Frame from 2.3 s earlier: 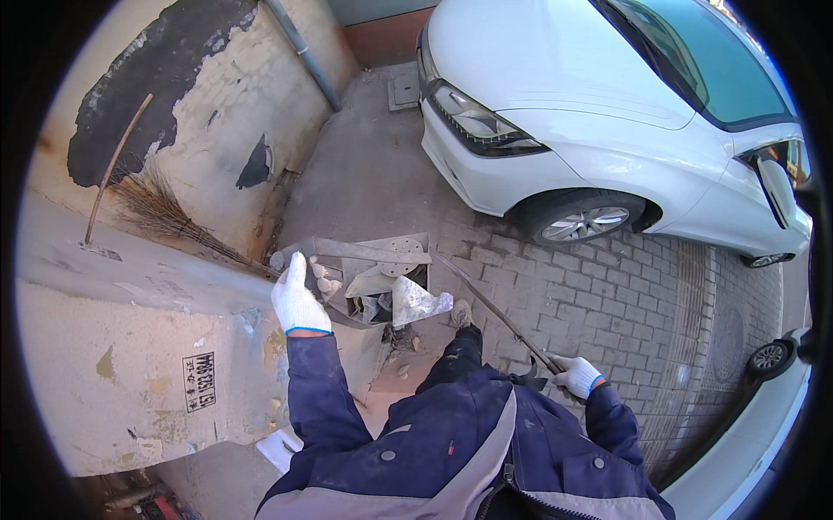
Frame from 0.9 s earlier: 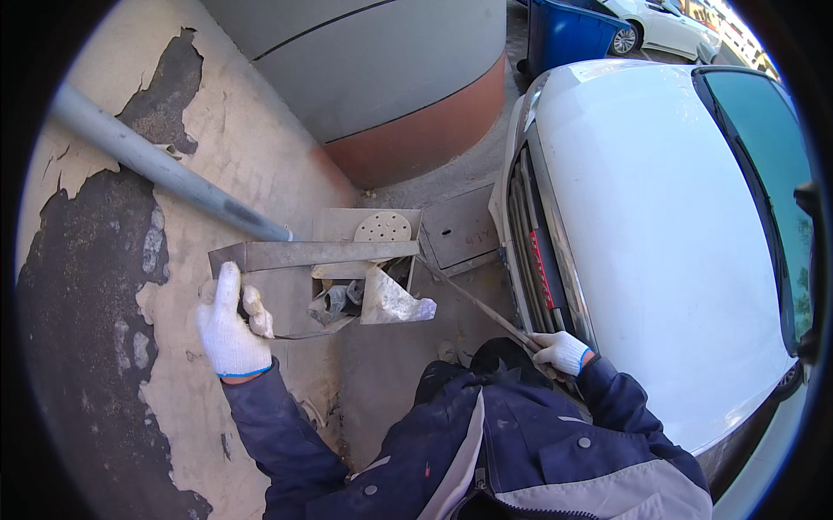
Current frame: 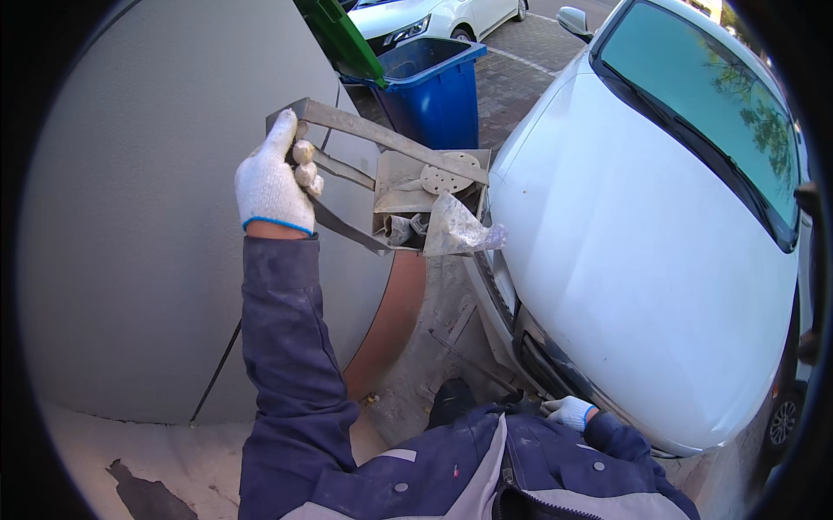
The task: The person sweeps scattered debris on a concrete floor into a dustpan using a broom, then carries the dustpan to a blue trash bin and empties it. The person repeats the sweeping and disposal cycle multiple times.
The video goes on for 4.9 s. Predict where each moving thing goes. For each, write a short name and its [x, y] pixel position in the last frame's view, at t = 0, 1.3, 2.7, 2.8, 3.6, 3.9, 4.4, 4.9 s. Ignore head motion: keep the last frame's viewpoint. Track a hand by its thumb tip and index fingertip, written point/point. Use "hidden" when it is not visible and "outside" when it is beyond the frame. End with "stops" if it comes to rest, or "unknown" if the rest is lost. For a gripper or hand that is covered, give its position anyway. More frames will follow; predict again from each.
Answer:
metal dustpan with long handle: [416, 195] [414, 24] [409, 17] [410, 11] hidden hidden hidden hidden
long metal tongs: [479, 368] hidden [498, 227] [505, 242] [562, 469] [587, 508] outside hidden
left hand: [289, 114]/[304, 128] outside [421, 39]/[419, 38] [420, 36]/[418, 34] unknown
right hand: [547, 419]/[541, 407] [464, 238]/[465, 239] [474, 245]/[474, 245] [483, 259]/[482, 259] [517, 443]/[511, 456] [545, 487]/[544, 489] outside unknown

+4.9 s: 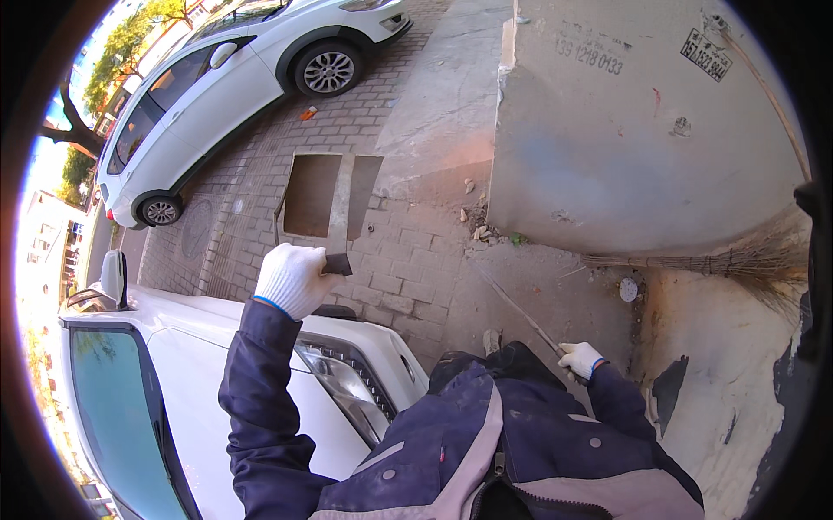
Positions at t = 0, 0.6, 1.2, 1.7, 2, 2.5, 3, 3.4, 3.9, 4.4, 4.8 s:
metal dustpan with long handle: [328, 201] [289, 156] [329, 89] [390, 31] [440, 3] outside outside outside outside outside outside
long metal tongs: [523, 316] [411, 94] [461, 13] outside outside outside outside outside [635, 24] [660, 24] [667, 27]
left hand: [340, 277]/[322, 271] [293, 163]/[283, 171] [328, 86]/[317, 96] [391, 26]/[385, 33] outside outside outside outside outside outside outside
right hand: [562, 364]/[556, 350] [427, 120]/[426, 121] [456, 24]/[457, 24] outside outside outside outside outside [621, 19]/[619, 17] [645, 16]/[646, 17] [661, 24]/[661, 22]

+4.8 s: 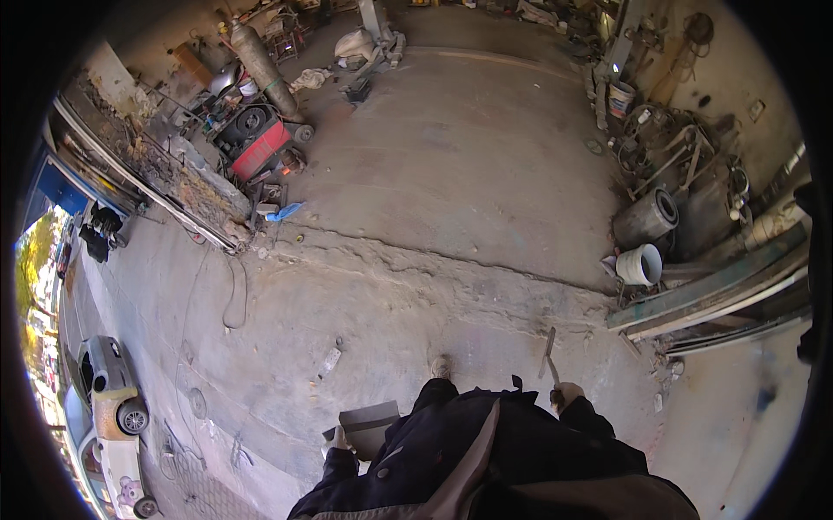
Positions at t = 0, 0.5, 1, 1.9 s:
metal dustpan with long handle: [367, 428] [374, 290] [407, 258] [381, 146]
long metal tongs: [551, 360] [547, 244] [544, 169] [468, 91]
left hand: [338, 425]/[345, 435] [343, 297]/[346, 312] [372, 254]/[376, 268] [373, 154]/[383, 163]
right hand: [554, 385]/[558, 389] [556, 281]/[558, 282] [558, 195]/[560, 195] [485, 97]/[487, 97]

